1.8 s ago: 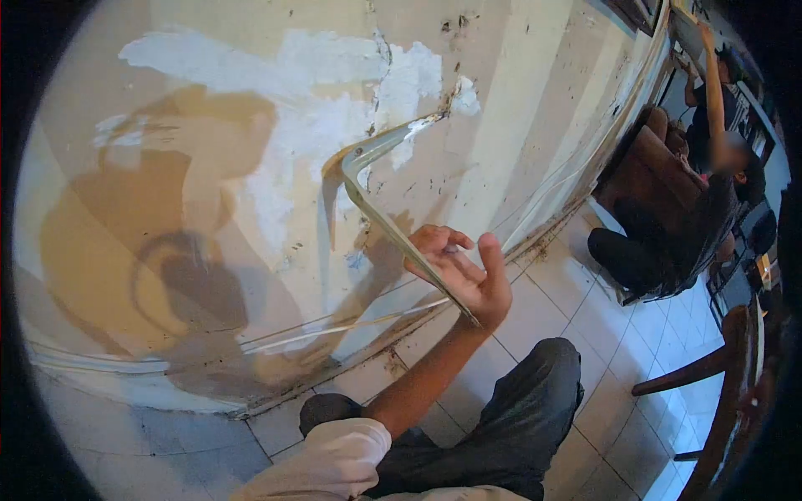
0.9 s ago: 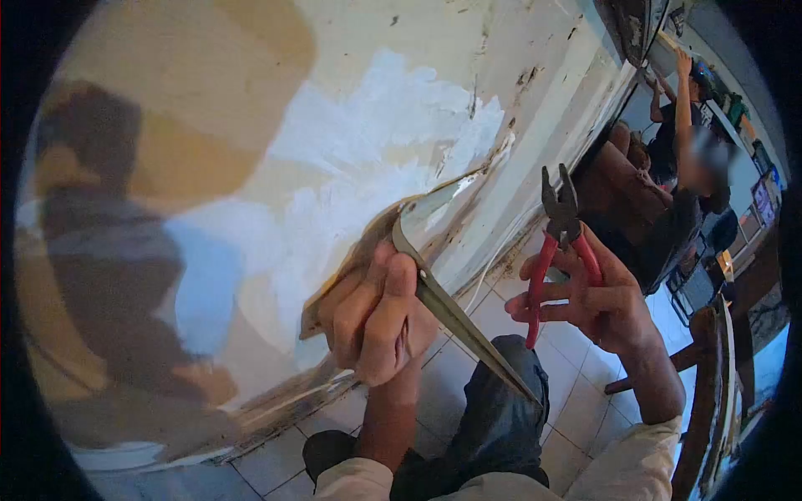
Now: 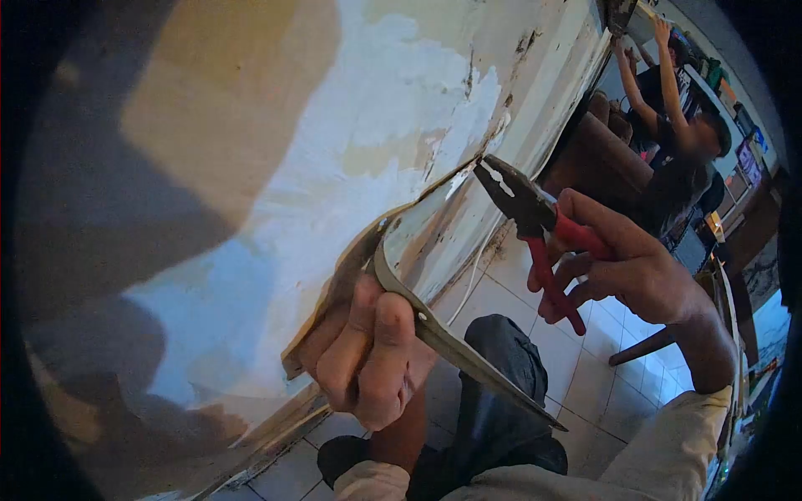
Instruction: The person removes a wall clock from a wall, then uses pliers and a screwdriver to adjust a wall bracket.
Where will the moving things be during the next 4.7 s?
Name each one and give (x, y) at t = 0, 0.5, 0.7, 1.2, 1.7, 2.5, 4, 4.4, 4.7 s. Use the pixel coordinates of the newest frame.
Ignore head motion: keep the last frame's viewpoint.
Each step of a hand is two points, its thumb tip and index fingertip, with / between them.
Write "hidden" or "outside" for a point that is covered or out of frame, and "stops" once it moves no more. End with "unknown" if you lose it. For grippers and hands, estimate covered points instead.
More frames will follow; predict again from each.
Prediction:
red-handled pliers: (539, 223) (550, 220) (547, 221) (550, 220) (546, 219) (542, 204) (523, 199) (529, 206) (529, 211)
left hand: (415, 289)/(390, 305) (421, 285)/(392, 301) (419, 272)/(390, 285) (411, 270)/(393, 284) (409, 270)/(402, 284) (404, 257)/(388, 269) (380, 259)/(348, 248) (381, 268)/(343, 257) (385, 288)/(342, 279)
right hand: (583, 287)/(538, 228) (594, 274)/(538, 229) (571, 266)/(530, 252) (577, 267)/(540, 258) (579, 277)/(523, 251) (572, 256)/(542, 249) (549, 252)/(530, 234) (544, 247)/(530, 238) (551, 237)/(540, 222)

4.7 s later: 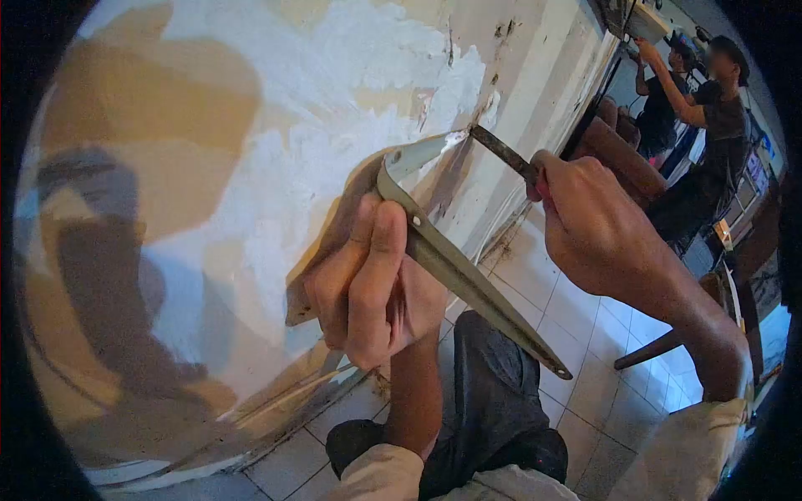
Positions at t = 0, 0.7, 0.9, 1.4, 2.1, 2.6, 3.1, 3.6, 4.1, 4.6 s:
red-handled pliers: (536, 180) (538, 183) (544, 177) (559, 177) (568, 200) (568, 194) (563, 187) (556, 198) (558, 189) (542, 183)
left hand: (407, 226)/(370, 209) (394, 214)/(362, 202) (404, 217)/(373, 198) (432, 213)/(411, 197) (438, 229)/(442, 231) (437, 216)/(440, 219) (430, 214)/(402, 195) (428, 231)/(409, 221) (428, 221)/(414, 217) (400, 215)/(383, 206)
right hand: (557, 204)/(547, 191) (556, 218)/(538, 200) (563, 195)/(548, 181) (577, 202)/(564, 197) (585, 235)/(568, 232) (583, 225)/(570, 229) (581, 223)/(553, 204) (581, 240)/(550, 223) (571, 218)/(559, 215) (556, 210)/(543, 214)

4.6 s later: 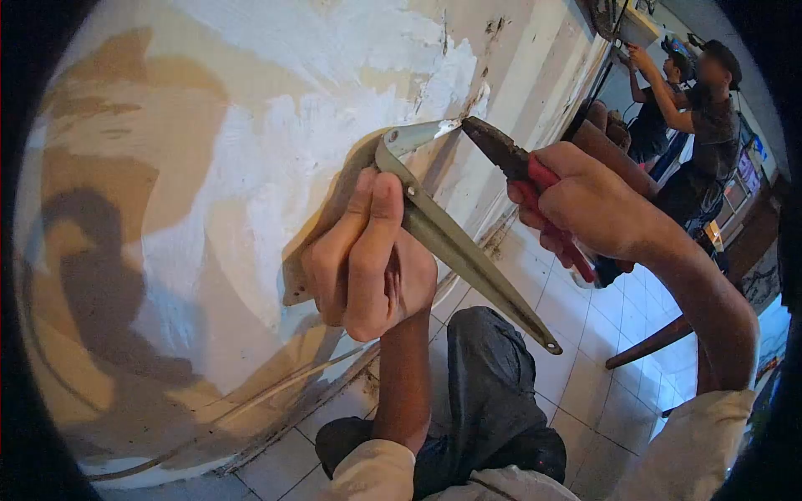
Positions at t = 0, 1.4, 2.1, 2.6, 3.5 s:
left hand: (393, 194)/(378, 182) (411, 203)/(408, 201) (396, 205)/(363, 187) (409, 167)/(399, 158) (415, 189)/(396, 176)
right hand: (541, 198)/(529, 203) (557, 225)/(525, 204) (549, 220)/(521, 202) (545, 190)/(531, 191) (554, 203)/(534, 196)

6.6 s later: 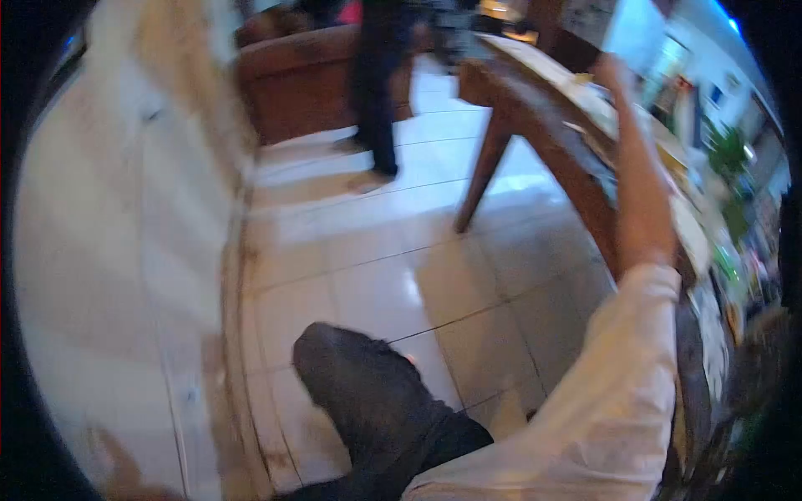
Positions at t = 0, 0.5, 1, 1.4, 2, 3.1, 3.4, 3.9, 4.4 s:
yellow-handled screwdriver: hidden (170, 274) (111, 466) (90, 440) hidden hidden hidden hidden hidden

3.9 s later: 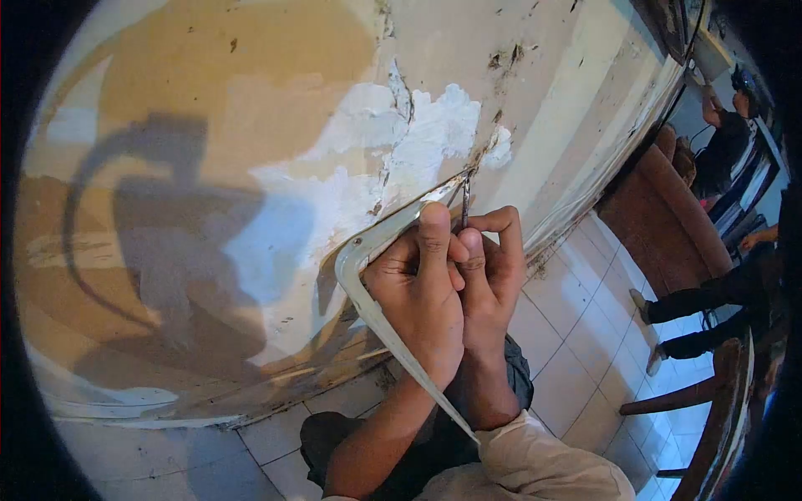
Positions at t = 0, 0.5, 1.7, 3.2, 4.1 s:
yellow-handled screwdriver: (466, 235) (477, 265) (516, 242) (457, 236) (499, 241)
left hand: (429, 208)/(458, 258) (430, 205)/(460, 255) (423, 211)/(451, 264) (413, 224)/(445, 269) (427, 213)/(463, 254)
right hand: (475, 231)/(471, 233) (494, 227)/(483, 233) (524, 224)/(486, 246) (457, 237)/(440, 262) (509, 230)/(479, 255)

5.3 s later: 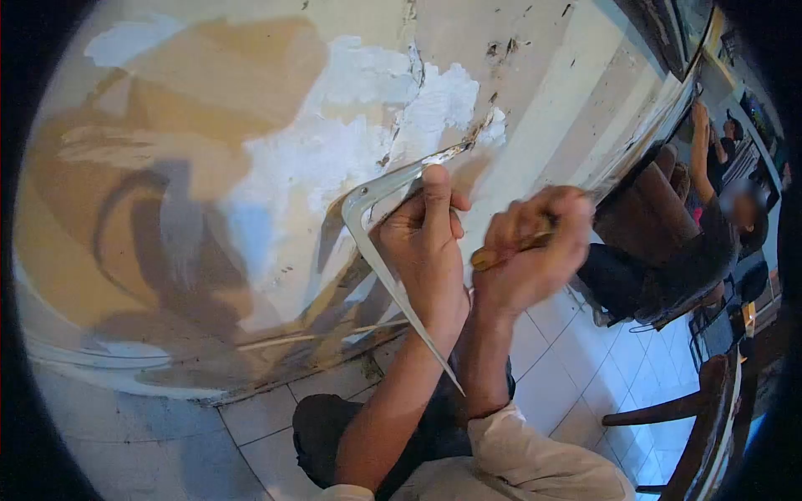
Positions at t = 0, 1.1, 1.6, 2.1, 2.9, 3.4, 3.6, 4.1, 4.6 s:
yellow-handled screwdriver: (539, 238) (581, 146) (568, 123) (560, 111) (558, 121) (559, 130) (557, 127) (560, 115) (588, 199)
left hand: (431, 169)/(459, 206) (460, 216)/(441, 168) (453, 235)/(449, 205) (402, 253)/(383, 244) (387, 238)/(408, 222) (397, 216)/(425, 193) (397, 211)/(425, 188) (398, 215)/(425, 190) (368, 234)/(425, 192)
right hand: (569, 199)/(525, 207) (632, 148)/(625, 132) (642, 91)/(606, 76) (644, 79)/(612, 67) (652, 103)/(616, 95) (648, 113)/(618, 109) (650, 112)/(616, 103) (677, 116)/(614, 69) (675, 172)/(641, 166)

